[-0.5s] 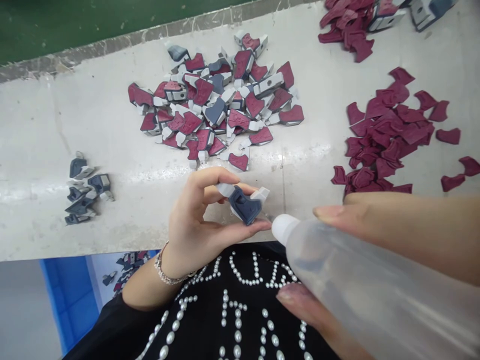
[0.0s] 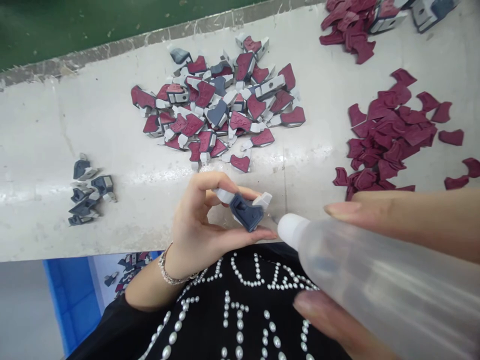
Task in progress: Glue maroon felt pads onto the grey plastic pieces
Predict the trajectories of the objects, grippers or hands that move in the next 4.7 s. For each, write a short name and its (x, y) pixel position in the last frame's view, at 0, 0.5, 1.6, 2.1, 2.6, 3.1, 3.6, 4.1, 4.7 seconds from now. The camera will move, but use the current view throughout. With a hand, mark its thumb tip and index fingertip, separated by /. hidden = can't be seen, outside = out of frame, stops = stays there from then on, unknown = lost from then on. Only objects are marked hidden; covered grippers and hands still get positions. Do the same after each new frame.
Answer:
translucent glue bottle: hidden (431, 199) (287, 173) stops
grey and white plastic piece: (246, 210) (232, 227) (241, 211) (247, 212) (250, 212) (254, 215) (259, 224) (261, 222) (267, 219)
maroon felt pad: hidden hidden (339, 172) (337, 179) (294, 234) (266, 223) (263, 230) (263, 230) (266, 227)
left hand: (272, 241)/(238, 192) (272, 271)/(219, 205) (248, 220)/(239, 205) (256, 222)/(245, 208) (262, 221)/(246, 209) (265, 226)/(254, 216) (270, 243)/(260, 228) (261, 237)/(254, 220) (271, 236)/(272, 224)

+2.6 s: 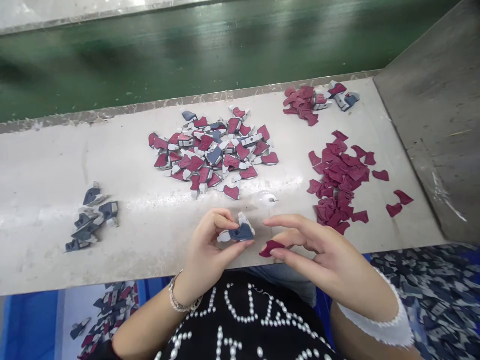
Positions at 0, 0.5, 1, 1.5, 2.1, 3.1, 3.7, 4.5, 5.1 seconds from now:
translucent glue bottle: (265, 200) (265, 200) (265, 200) (265, 200) (265, 200) (265, 200) (265, 200) (258, 203) (309, 242)
grey and white plastic piece: (240, 232) (244, 235) (247, 241) (249, 240) (254, 238) (251, 256) (248, 264) hidden hidden
maroon felt pad: (272, 248) (252, 240) (250, 246) (250, 247) (253, 245) hidden hidden hidden hidden
grey and white plastic piece: (109, 211) (109, 211) (109, 211) (109, 211) (109, 211) (109, 211) (109, 211) (105, 214) (156, 208)
left hand: (250, 240)/(237, 230) (252, 245)/(243, 235) (257, 259)/(247, 244) (250, 254)/(243, 238) (258, 253)/(257, 242) (255, 265)/(249, 263) (255, 278)/(248, 271) (113, 219)/(105, 207) (148, 208)/(146, 201)
right hand: (273, 249)/(263, 236) (258, 237)/(263, 245) (256, 241)/(263, 237) (260, 245)/(251, 245) (270, 246)/(256, 244) (255, 261)/(261, 277) (257, 269)/(247, 276) (253, 210)/(247, 196) (314, 279)/(284, 226)

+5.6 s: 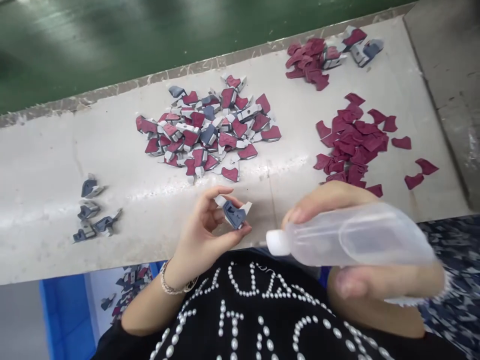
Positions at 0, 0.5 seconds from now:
translucent glue bottle: (353, 237) (327, 263)
grey and white plastic piece: (234, 213) (245, 218)
left hand: (247, 233)/(233, 191) (252, 235)/(246, 197)
right hand: (317, 287)/(296, 224) (262, 266)/(260, 255)

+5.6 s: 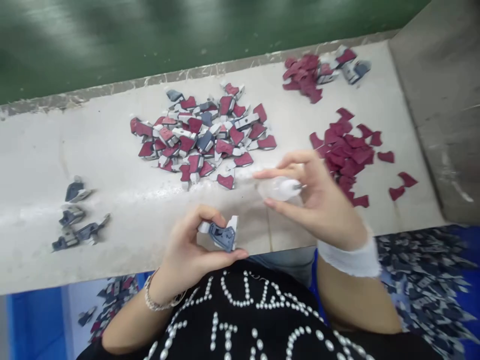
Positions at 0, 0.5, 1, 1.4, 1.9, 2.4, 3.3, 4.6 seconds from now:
translucent glue bottle: (280, 189) (259, 199) stops
grey and white plastic piece: (222, 235) (230, 224) (243, 228) (247, 225) (249, 226) (250, 227) (246, 243) (249, 251)
maroon felt pad: hidden (323, 170) (293, 240) (263, 240) (252, 234) (248, 245) (244, 255) (247, 264)
left hand: (241, 250)/(219, 227) (234, 233)/(227, 221) (249, 239)/(239, 228) (251, 237)/(243, 225) (257, 243)/(249, 233) (254, 249)/(248, 242) (249, 264)/(242, 254) (256, 274)/(249, 263)
right hand: (265, 199)/(270, 174) (310, 173)/(309, 164) (293, 238)/(289, 239) (268, 242)/(268, 241) (258, 236)/(266, 236) (250, 233)/(247, 228) (258, 253)/(246, 251) (260, 260)/(248, 258)

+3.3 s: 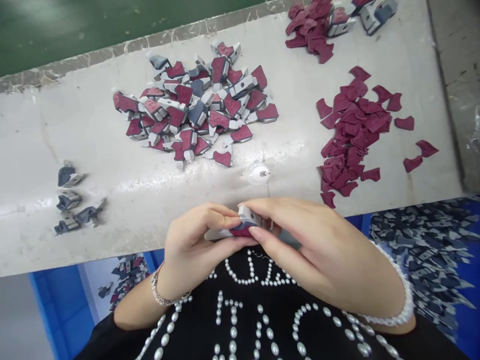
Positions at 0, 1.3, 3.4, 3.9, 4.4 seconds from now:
translucent glue bottle: (257, 174) (257, 174) hidden hidden (381, 223)
grey and white plastic piece: (246, 220) (249, 227) hidden (173, 210) hidden
grey and white plastic piece: (89, 214) (89, 214) hidden (125, 178) (196, 222)
left hand: (249, 239)/(240, 228) (256, 248)/(247, 237) (104, 236)/(105, 208) (131, 176)/(145, 169) (223, 231)/(223, 218)

